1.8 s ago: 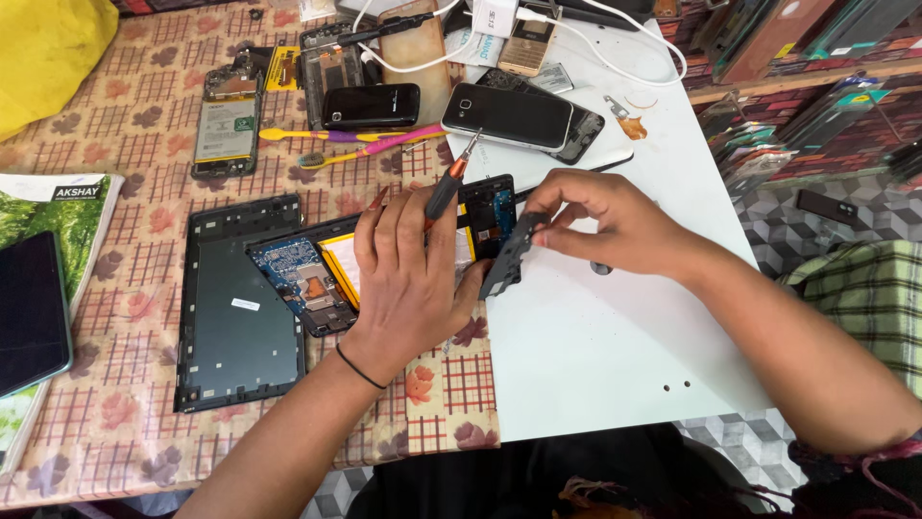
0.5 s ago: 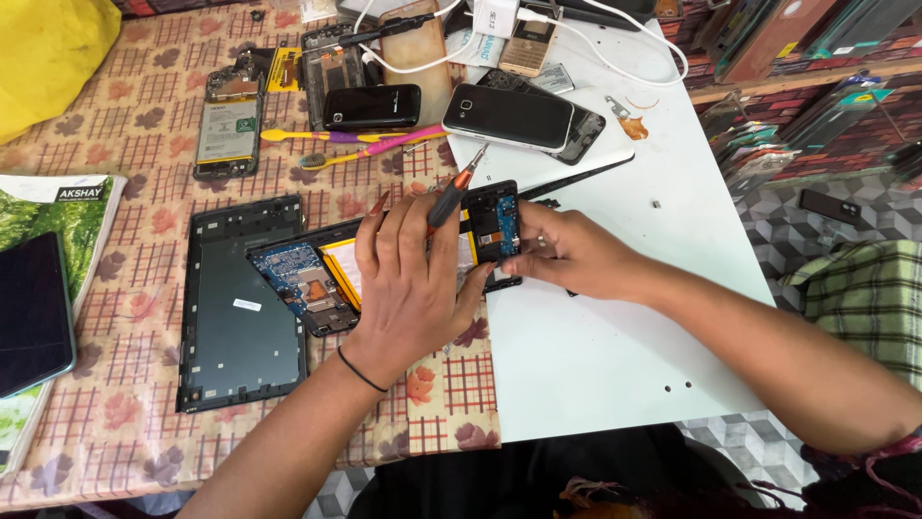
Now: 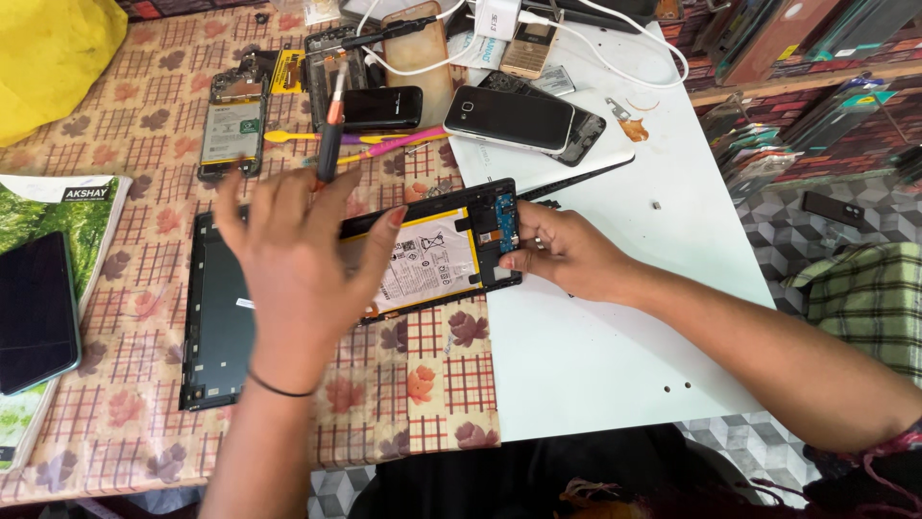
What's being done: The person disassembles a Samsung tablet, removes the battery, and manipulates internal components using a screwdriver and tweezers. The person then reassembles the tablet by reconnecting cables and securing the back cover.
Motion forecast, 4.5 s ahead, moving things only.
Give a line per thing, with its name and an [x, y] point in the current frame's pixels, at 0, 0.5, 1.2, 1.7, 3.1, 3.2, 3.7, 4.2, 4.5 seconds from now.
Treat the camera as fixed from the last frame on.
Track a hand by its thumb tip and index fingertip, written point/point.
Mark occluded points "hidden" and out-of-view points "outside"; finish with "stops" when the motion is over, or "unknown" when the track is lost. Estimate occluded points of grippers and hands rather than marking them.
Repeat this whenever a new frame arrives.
opened Samsung tablet with exposed battery: [392, 259] [397, 238] [467, 204] [470, 264] [537, 325] [540, 328] [540, 326] stops
black and orange screwdriver: [333, 130] [374, 169] hidden hidden [494, 190] [496, 193] hidden hidden hidden
left hand: [396, 216]/[354, 171] [386, 246]/[345, 221] [437, 221]/[450, 215] [457, 246]/[460, 222] [516, 300]/[523, 280] [518, 303]/[525, 286] [519, 300]/[526, 285] [517, 294]/[523, 278] [514, 294]/[523, 276]
right hand: [505, 263]/[490, 235] [512, 246]/[506, 192] [518, 234]/[503, 194] [518, 268]/[489, 228] [502, 205]/[508, 215] [502, 204]/[507, 217] [502, 201]/[509, 219] [522, 191]/[502, 211] [541, 194]/[502, 196]

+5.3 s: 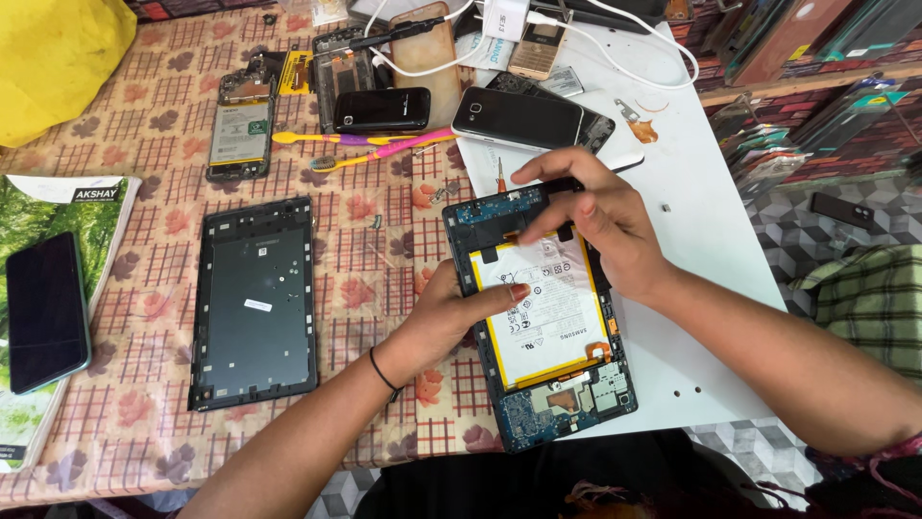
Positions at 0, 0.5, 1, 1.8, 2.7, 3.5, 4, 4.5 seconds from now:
opened Samsung tablet with exposed battery: [540, 314] [541, 317] [507, 281] [418, 185] [527, 314] [505, 272] [517, 280] [519, 281]
black and orange screwdriver: [501, 186] [501, 187] hidden hidden hidden [408, 213] [418, 212] [422, 214]
left hand: [518, 294]/[524, 271] [516, 296]/[523, 272] [484, 264]/[487, 241] [385, 206]/[381, 179] [459, 239]/[501, 249] [481, 256]/[487, 238] [496, 271]/[503, 255] [498, 271]/[506, 255]
right hand: [587, 205]/[529, 240] [580, 219]/[528, 253] [579, 160]/[557, 150] [531, 216]/[535, 158] [558, 216]/[533, 160] [506, 246]/[496, 197] [521, 238]/[518, 210] [528, 228]/[526, 210]

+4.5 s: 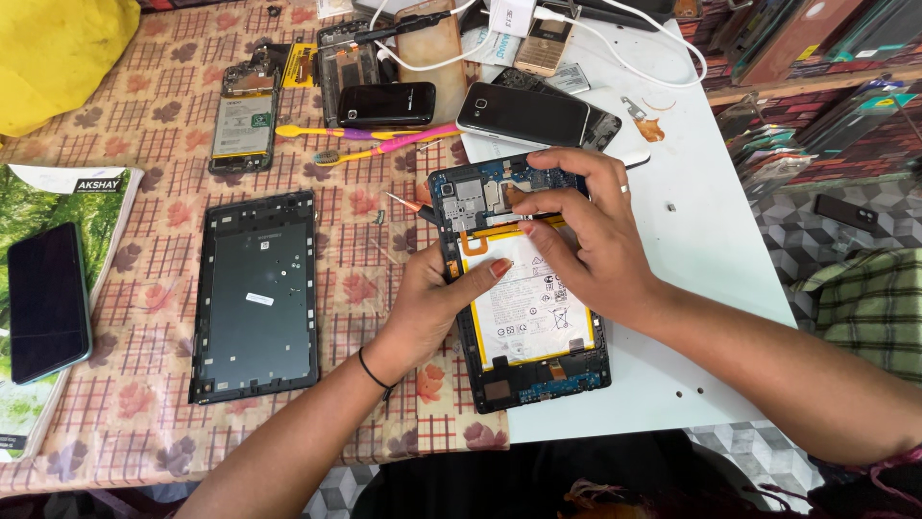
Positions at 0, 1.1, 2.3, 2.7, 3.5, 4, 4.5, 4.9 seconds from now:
opened Samsung tablet with exposed battery: [519, 281] [528, 288] [544, 302] [544, 304] [528, 278] [498, 217] [524, 199] [527, 199]
black and orange screwdriver: [422, 212] [434, 215] [453, 222] [454, 223] [432, 210] [371, 202] [287, 195] [283, 216]
left hand: [497, 271]/[505, 255] [506, 275]/[514, 257] [518, 293]/[526, 283] [522, 291]/[531, 279] [503, 271]/[509, 257] [456, 236]/[464, 216] [420, 224]/[397, 182] [421, 232]/[390, 206]
right hand: [528, 228]/[527, 209] [526, 237]/[526, 210] [529, 240]/[508, 198] [518, 250]/[518, 174] [564, 188]/[587, 122] [547, 205]/[533, 202] [594, 189]/[597, 186] [595, 197]/[600, 187]

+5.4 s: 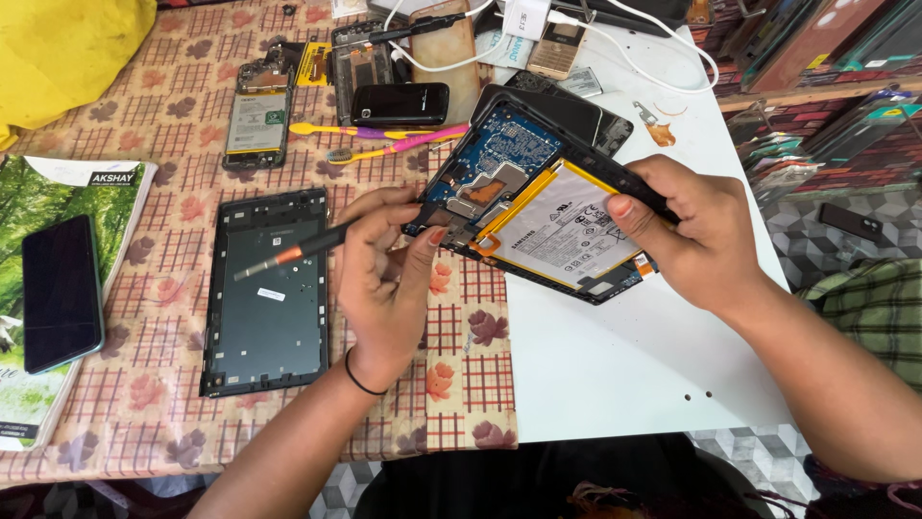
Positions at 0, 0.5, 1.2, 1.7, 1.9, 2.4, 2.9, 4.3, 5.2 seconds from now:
opened Samsung tablet with exposed battery: [543, 203] [540, 211] [541, 217] [541, 212] [545, 220] [544, 215] [540, 218] [536, 226] [519, 234]
black and orange screwdriver: [304, 248] [309, 260] [325, 237] [350, 255] [339, 238] [352, 253] [370, 249] [347, 215] [393, 202]
left hand: [433, 236]/[409, 210] [431, 231]/[408, 211] [457, 244]/[425, 229] [451, 229]/[419, 202] [454, 232]/[417, 205] [467, 239]/[421, 209] [462, 238]/[422, 208] [479, 258]/[423, 223] [423, 211]/[474, 210]
right hand: [609, 203]/[617, 189] [604, 205]/[615, 192] [598, 210]/[616, 192] [601, 203]/[616, 189] [597, 211]/[616, 191] [597, 207]/[616, 195] [593, 207]/[610, 193] [591, 215]/[607, 197] [564, 204]/[554, 212]

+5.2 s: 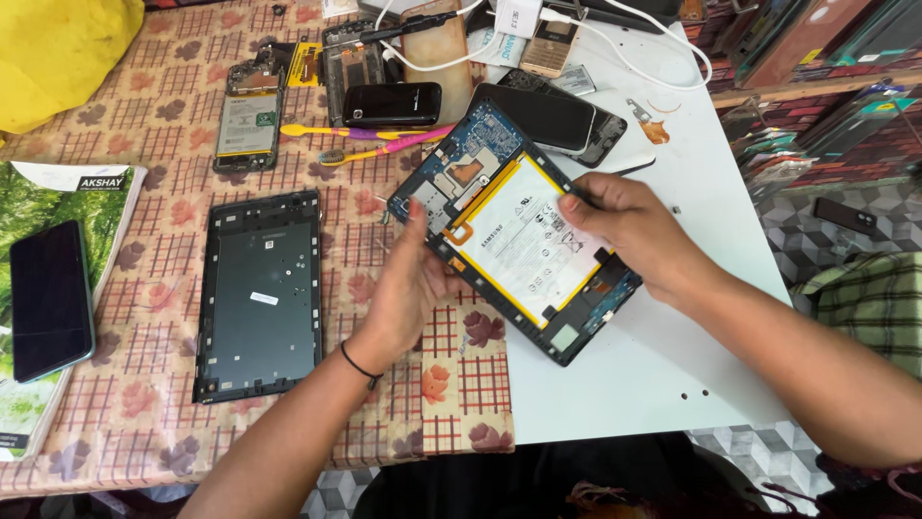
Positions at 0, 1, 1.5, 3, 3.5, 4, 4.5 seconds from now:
opened Samsung tablet with exposed battery: [514, 232] [552, 330] [544, 296] [550, 301] [551, 303] [552, 307] [554, 311]
black and orange screwdriver: [386, 202] [557, 156] [655, 130] [528, 169] [519, 180] [510, 207] [507, 228]
left hand: [417, 210]/[469, 209] [511, 318]/[528, 301] [507, 288]/[522, 274] [524, 286]/[516, 229] [527, 288]/[520, 226] [526, 293]/[519, 239] [523, 295]/[517, 230]
right hand: [559, 202]/[550, 210] [541, 267]/[524, 274] [626, 131]/[626, 111] [504, 214]/[566, 116] [505, 214]/[557, 129] [499, 231]/[537, 174] [501, 239]/[515, 196]

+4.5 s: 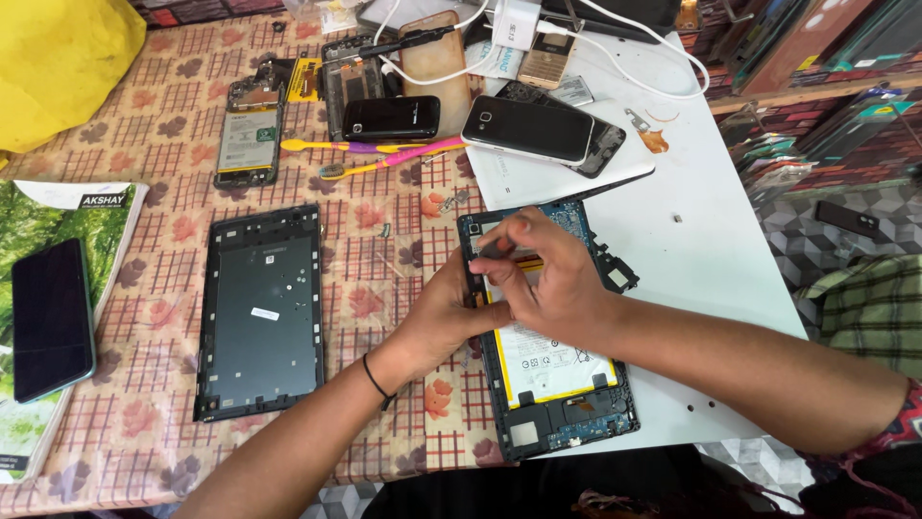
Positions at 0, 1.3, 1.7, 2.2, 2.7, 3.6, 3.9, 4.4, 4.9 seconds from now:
opened Samsung tablet with exposed battery: [547, 326] [541, 319] [541, 318] [543, 321] [542, 318] [541, 316] [541, 315] [538, 314] [529, 305]
black and orange screwdriver: [497, 247] [482, 246] [482, 249] [484, 248] [485, 243] [488, 233] [508, 230] [491, 291] [518, 320]
left hand: [516, 311]/[508, 246] [506, 311]/[505, 244] [511, 306]/[500, 238] [515, 313]/[509, 257] [506, 314]/[501, 266] [512, 306]/[505, 233] [510, 305]/[502, 235] [501, 308]/[491, 264] [490, 298]/[483, 229]
right hand: [493, 257]/[503, 215] [499, 253]/[486, 229] [492, 258]/[499, 232] [476, 267]/[489, 226] [474, 292]/[461, 296] [490, 252]/[500, 206] [505, 248]/[536, 213] [471, 294]/[456, 264] [495, 299]/[476, 277]

